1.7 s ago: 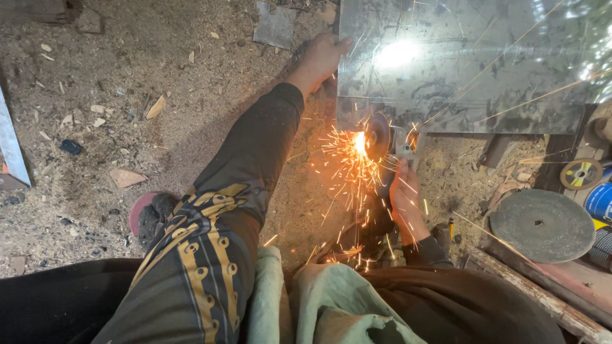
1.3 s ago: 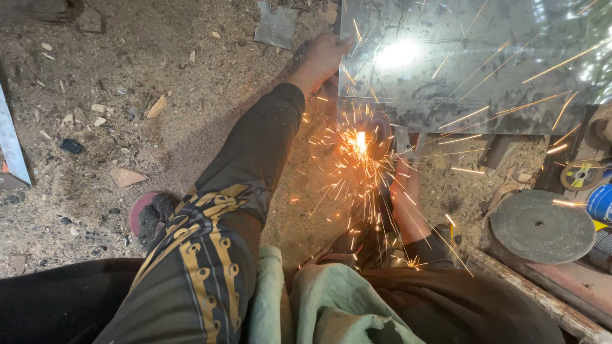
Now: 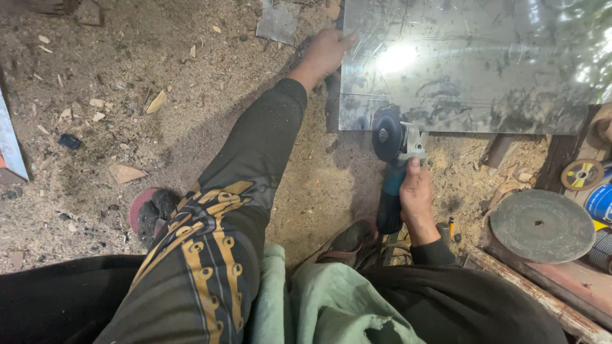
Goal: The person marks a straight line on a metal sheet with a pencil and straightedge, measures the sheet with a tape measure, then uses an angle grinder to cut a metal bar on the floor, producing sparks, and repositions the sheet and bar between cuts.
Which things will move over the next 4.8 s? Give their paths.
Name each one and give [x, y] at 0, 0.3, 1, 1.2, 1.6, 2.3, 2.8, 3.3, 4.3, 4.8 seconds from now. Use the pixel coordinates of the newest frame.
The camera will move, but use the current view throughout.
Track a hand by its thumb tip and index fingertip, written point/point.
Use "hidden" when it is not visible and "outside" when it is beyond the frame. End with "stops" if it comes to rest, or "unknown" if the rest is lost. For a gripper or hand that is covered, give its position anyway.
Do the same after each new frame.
angle grinder: [394, 164] [392, 167] [391, 162] [391, 162] [392, 161] [392, 157] [390, 157] [390, 154] [388, 146] [389, 146]
large shiny metal sheet: [473, 62] [469, 65] [470, 62] [471, 61] [474, 59] [479, 52] [481, 49] [482, 44] [495, 17] [494, 18]
right hand: [415, 158]/[397, 174] [412, 158]/[392, 170] [410, 154]/[397, 171] [409, 154]/[395, 166] [407, 152]/[399, 148] [407, 148]/[399, 145] [407, 145]/[403, 141] [407, 139]/[404, 139] [406, 131]/[396, 145] [405, 132]/[393, 145]

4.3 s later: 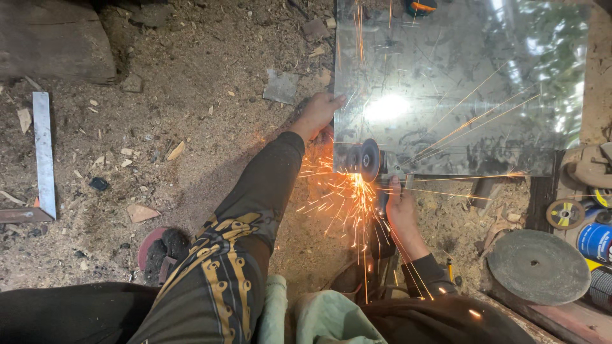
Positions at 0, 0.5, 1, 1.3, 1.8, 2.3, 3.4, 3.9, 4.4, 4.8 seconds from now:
angle grinder: [381, 191] [382, 191] [382, 191] [397, 200] [418, 225] [421, 234] [424, 235] [437, 238] [475, 249] [507, 260]
large shiny metal sheet: [459, 86] [459, 87] [458, 87] [463, 85] [452, 113] [452, 113] [452, 113] [459, 99] [483, 119] [470, 132]
small square metal offcut: hidden hidden [342, 155] [342, 155] [338, 153] [342, 158] [238, 30] stops
left hand: [346, 95]/[344, 106] [346, 96]/[343, 105] [346, 96]/[342, 106] [347, 95]/[341, 102] [329, 146]/[319, 145] [342, 162]/[336, 160] [270, 67]/[270, 85] [335, 87]/[332, 91] [352, 90]/[351, 90] [338, 129]/[336, 124]
right hand: [395, 178]/[388, 190] [395, 179]/[385, 190] [394, 178]/[386, 192] [426, 195]/[399, 193] [453, 224]/[419, 213] [457, 232]/[422, 221] [457, 239]/[427, 227] [470, 244]/[437, 229] [511, 268]/[472, 242] [534, 290]/[505, 256]

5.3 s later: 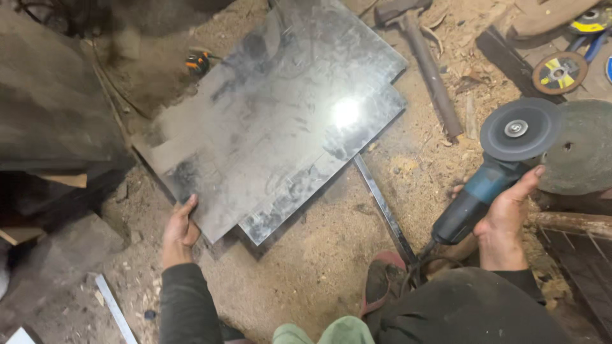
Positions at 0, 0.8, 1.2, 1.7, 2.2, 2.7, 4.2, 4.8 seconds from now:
angle grinder: [495, 174] [488, 166] [506, 167] [513, 191] [429, 215] [439, 226] [458, 219] [440, 230]
large shiny metal sheet: [277, 124] [295, 131] [328, 121] [382, 129] [401, 132] [405, 128] [406, 114] [412, 136]
left hand: [196, 194]/[195, 185] [220, 213]/[231, 204] [328, 204]/[339, 198] [324, 175]/[321, 179] [344, 183]/[339, 194] [349, 184]/[351, 196] [355, 185]/[358, 190] [353, 184]/[361, 191]
right hand: [548, 173]/[491, 165] [543, 167]/[493, 151] [562, 163]/[511, 153] [552, 180]/[510, 176] [449, 198]/[429, 203] [450, 210]/[453, 231] [475, 208]/[470, 219] [445, 216]/[446, 218]

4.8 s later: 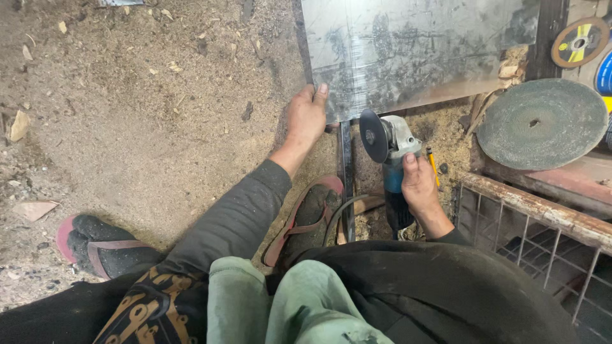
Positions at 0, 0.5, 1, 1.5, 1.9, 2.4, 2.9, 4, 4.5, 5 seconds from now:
angle grinder: [394, 167] [391, 166] [392, 161] [390, 158] [391, 157] [390, 151] [390, 150] [390, 147] [389, 144] [389, 143]
large shiny metal sheet: [416, 50] [415, 51] [415, 48] [414, 46] [415, 45] [417, 26] stops
right hand: [410, 156]/[400, 156] [406, 154]/[401, 170] [405, 154]/[401, 168] [405, 151]/[398, 161] [406, 149]/[397, 165] [402, 146]/[400, 163] [403, 141]/[400, 156] [404, 138]/[399, 147] stops

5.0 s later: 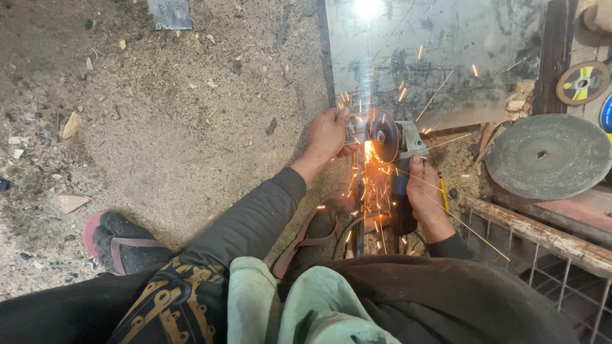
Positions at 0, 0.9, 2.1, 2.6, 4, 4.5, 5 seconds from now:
angle grinder: [402, 166] [402, 161] [400, 158] [401, 157] [401, 159] [430, 170] [405, 159]
large shiny metal sheet: [430, 63] [432, 60] [430, 43] [429, 41] [429, 48] [428, 55] [432, 59]
right hand: [417, 158]/[410, 173] [416, 150]/[410, 169] [415, 144]/[405, 159] [414, 142]/[407, 159] [420, 143]/[406, 161] [467, 164]/[429, 163] [424, 147]/[412, 163]

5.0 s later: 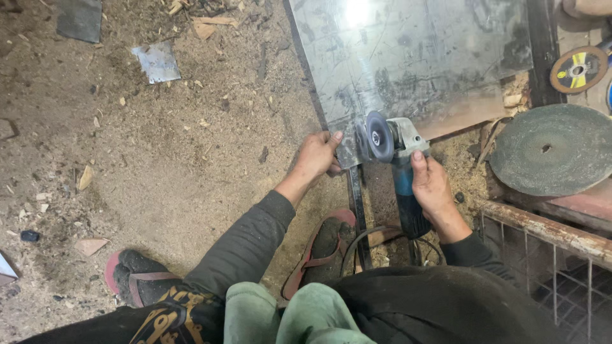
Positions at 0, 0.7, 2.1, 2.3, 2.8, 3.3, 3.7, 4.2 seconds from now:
angle grinder: [402, 168] [403, 167] [433, 175] [439, 177] [485, 180] [474, 163] [421, 175] [402, 169]
large shiny metal sheet: [411, 69] [413, 71] [403, 44] [393, 17] [365, 20] [236, 40] [226, 61] [225, 77]
left hand: [341, 133]/[342, 146] [340, 132]/[341, 148] [306, 69]/[301, 83] [301, 18]/[297, 26] [301, 39]/[296, 32] [233, 117]/[236, 112] [254, 113]/[261, 105] [250, 115]/[254, 111]
right hand: [417, 155]/[410, 171] [418, 153]/[416, 169] [470, 170]/[436, 166] [480, 175]/[442, 169] [540, 189]/[495, 166] [529, 174]/[495, 145] [449, 168]/[433, 177] [420, 159]/[412, 177]

